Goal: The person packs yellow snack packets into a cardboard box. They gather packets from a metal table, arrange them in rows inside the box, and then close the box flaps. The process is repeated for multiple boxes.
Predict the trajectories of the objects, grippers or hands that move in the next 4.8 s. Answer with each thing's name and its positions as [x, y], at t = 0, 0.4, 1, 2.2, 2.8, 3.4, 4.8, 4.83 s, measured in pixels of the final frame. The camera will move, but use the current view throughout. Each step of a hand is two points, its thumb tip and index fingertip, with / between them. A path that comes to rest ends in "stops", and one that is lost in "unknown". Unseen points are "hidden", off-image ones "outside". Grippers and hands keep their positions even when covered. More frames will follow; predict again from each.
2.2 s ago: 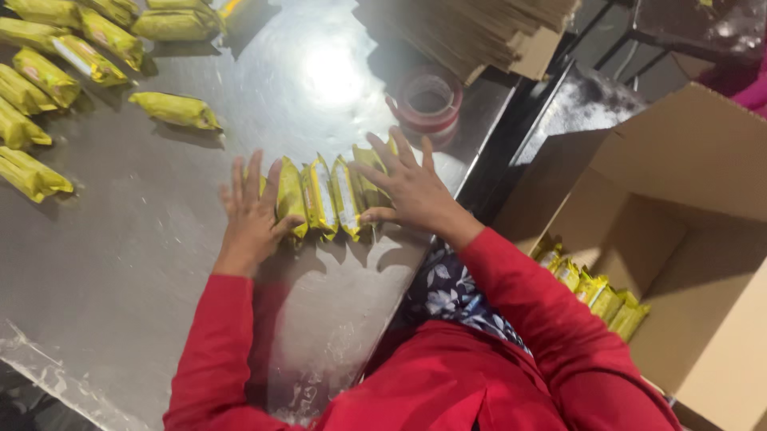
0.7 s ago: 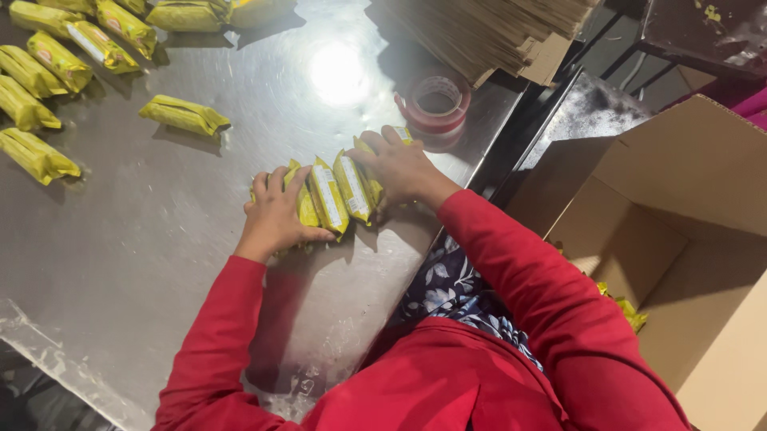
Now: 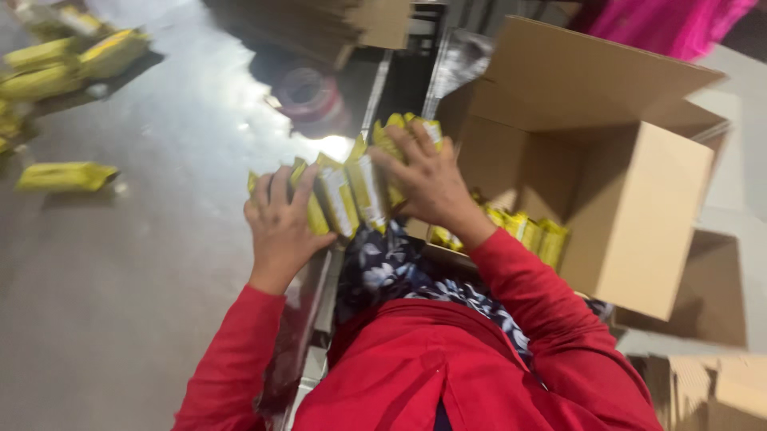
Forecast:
row of yellow snack packets: [345, 192] [528, 155] [490, 198] [495, 188] [505, 192] stops
yellow snack packet: [67, 177] [67, 177] [67, 177] [67, 177] [24, 181] [208, 155] [225, 171] [225, 172]
left hand: [334, 239]/[313, 170] [497, 187]/[528, 120] [489, 201]/[492, 160] [478, 268]/[491, 239] [69, 170]/[22, 162] [106, 86]/[51, 58] [242, 230]/[218, 209] [242, 231]/[216, 208]
right hand: [395, 214]/[374, 152] [550, 196]/[575, 133] [508, 220]/[522, 176] [487, 175]/[503, 140] [284, 229]/[275, 211] [225, 205]/[209, 189] [237, 215]/[212, 197] [240, 216]/[214, 199]

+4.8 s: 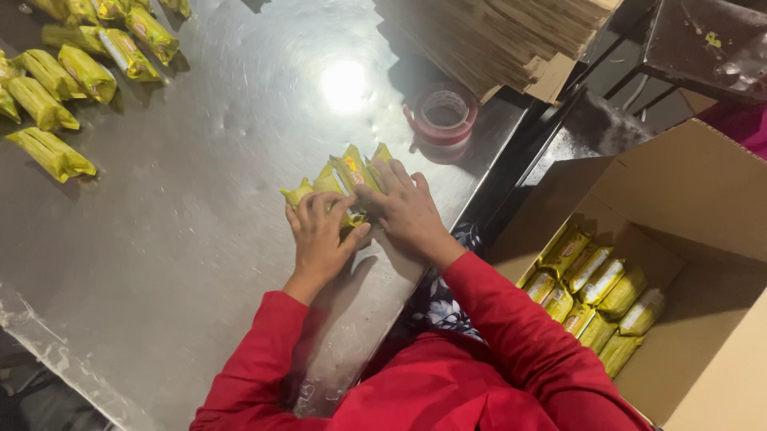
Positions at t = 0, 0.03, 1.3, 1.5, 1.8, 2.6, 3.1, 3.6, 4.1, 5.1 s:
yellow snack packet: [387, 171] [387, 173] [376, 149] [374, 138] [373, 136] [392, 188] [403, 188] [401, 193] [411, 206] hidden
row of yellow snack packets: [345, 192] [345, 193] [355, 192] [355, 192] [355, 192] [336, 225] [347, 228] [344, 238] [344, 243] [688, 267]
left hand: [368, 226]/[353, 197] [368, 227]/[353, 196] [82, 145]/[24, 138] [114, 93]/[63, 86] [143, 73]/[101, 59] [319, 257]/[285, 233] [332, 257]/[306, 211] [340, 296]/[312, 219] [341, 293]/[314, 225] [614, 272]/[690, 244]
right hand: [372, 212]/[357, 187] [374, 213]/[358, 189] [384, 209]/[389, 176] [382, 207]/[388, 175] [381, 207]/[387, 175] [388, 227]/[380, 200] [376, 227]/[373, 188] [385, 273]/[344, 198] [374, 273]/[354, 204] [681, 313]/[739, 268]

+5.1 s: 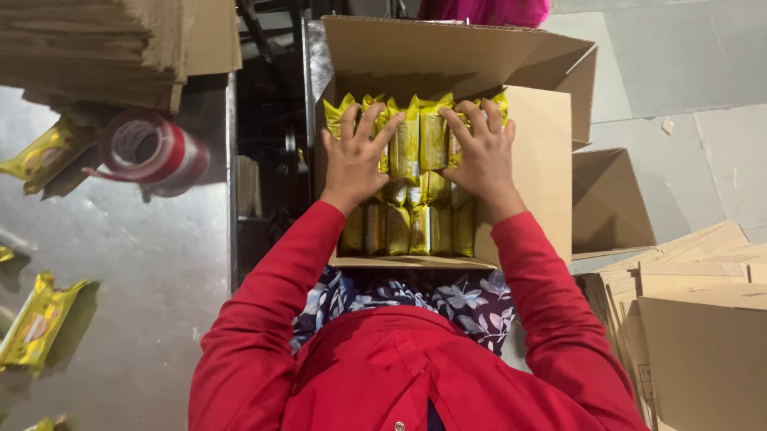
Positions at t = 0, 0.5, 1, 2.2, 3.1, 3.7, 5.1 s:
row of yellow snack packets: [418, 135] [405, 119] [403, 129] [407, 129] [407, 129] hidden hidden
flat cardboard sheet: outside outside outside outside outside [402, 154] [408, 196]
left hand: [385, 174]/[401, 118] [376, 137]/[398, 98] [392, 143]/[389, 101] [271, 25]/outside outside [463, 262]/[485, 240] [384, 291]/[396, 256]
right hand: [447, 170]/[445, 112] [425, 124]/[429, 99] [416, 150]/[421, 107] [392, 186]/[400, 150] [409, 172]/[420, 139] [484, 178]/[518, 135] [428, 197]/[407, 159]

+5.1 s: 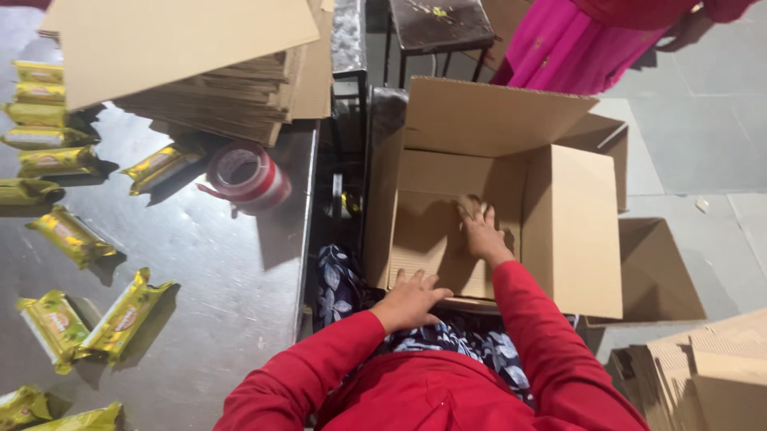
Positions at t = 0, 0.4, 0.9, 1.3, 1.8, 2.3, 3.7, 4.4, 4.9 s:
flat cardboard sheet: [455, 239] [459, 229] [458, 218] [465, 219] stops
left hand: [437, 324]/[449, 292] [433, 324]/[450, 295] [437, 312]/[447, 285] [445, 306]/[453, 277] [445, 309]/[455, 276] [443, 311]/[450, 284] [430, 310]/[426, 297] stops
right hand: [476, 241]/[458, 206] [433, 251]/[428, 191] [425, 264]/[425, 228] [430, 260]/[421, 229] [435, 260]/[423, 227] [423, 268]/[408, 230] [417, 225]/[419, 199] stops

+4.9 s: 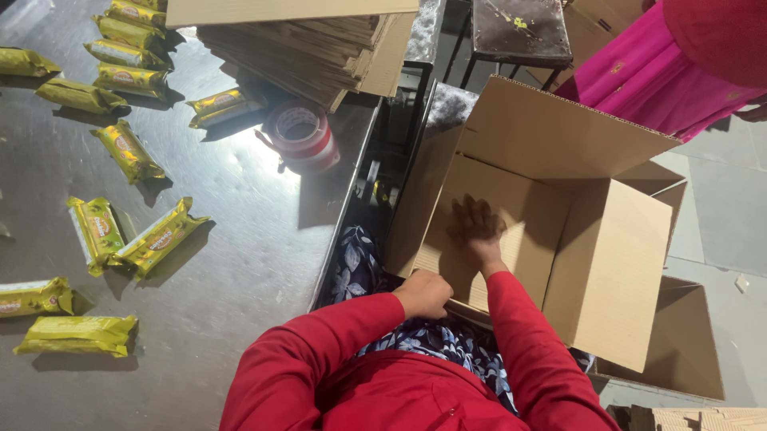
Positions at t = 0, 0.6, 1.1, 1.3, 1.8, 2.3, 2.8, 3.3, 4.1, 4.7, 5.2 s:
left hand: [442, 313]/[439, 302] [437, 313]/[436, 305] [437, 314]/[435, 305] [437, 313]/[435, 305] [439, 312]/[437, 303] [438, 312]/[437, 305] [439, 312]/[437, 304] [439, 312]/[438, 305] [445, 311]/[446, 303] [467, 306]/[479, 274] [443, 266]/[451, 223]
right hand: [449, 231]/[458, 202] [450, 233]/[455, 205] [447, 232]/[454, 206] [447, 232]/[454, 205] [449, 232]/[456, 204] [450, 231]/[457, 204] [450, 232]/[458, 204] [451, 232]/[458, 205] [458, 231]/[466, 203] [514, 286]/[524, 267] [511, 296]/[517, 281]

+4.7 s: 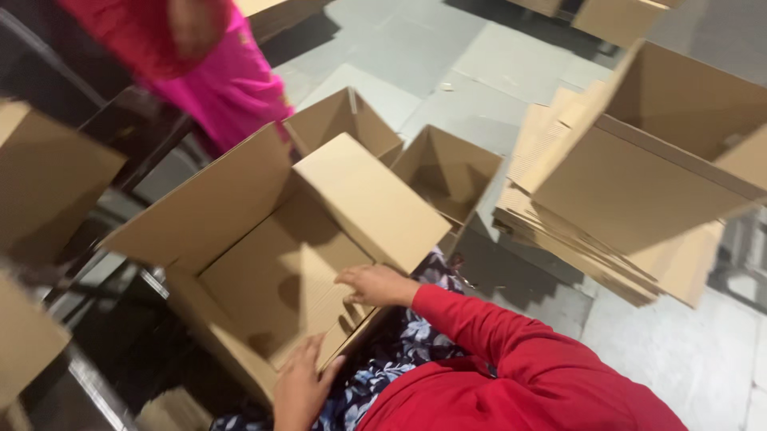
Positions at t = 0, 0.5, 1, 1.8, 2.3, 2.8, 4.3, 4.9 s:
left hand: [340, 360]/[319, 332] [298, 358]/[260, 331] [303, 366]/[266, 337] [305, 365]/[270, 338] [301, 362]/[268, 334] [239, 410]/[198, 386] outside outside
right hand: [347, 302]/[337, 281] [355, 308]/[347, 292] [340, 290]/[323, 266] [346, 289]/[317, 266] [341, 283]/[314, 264] [289, 312]/[261, 292] outside outside

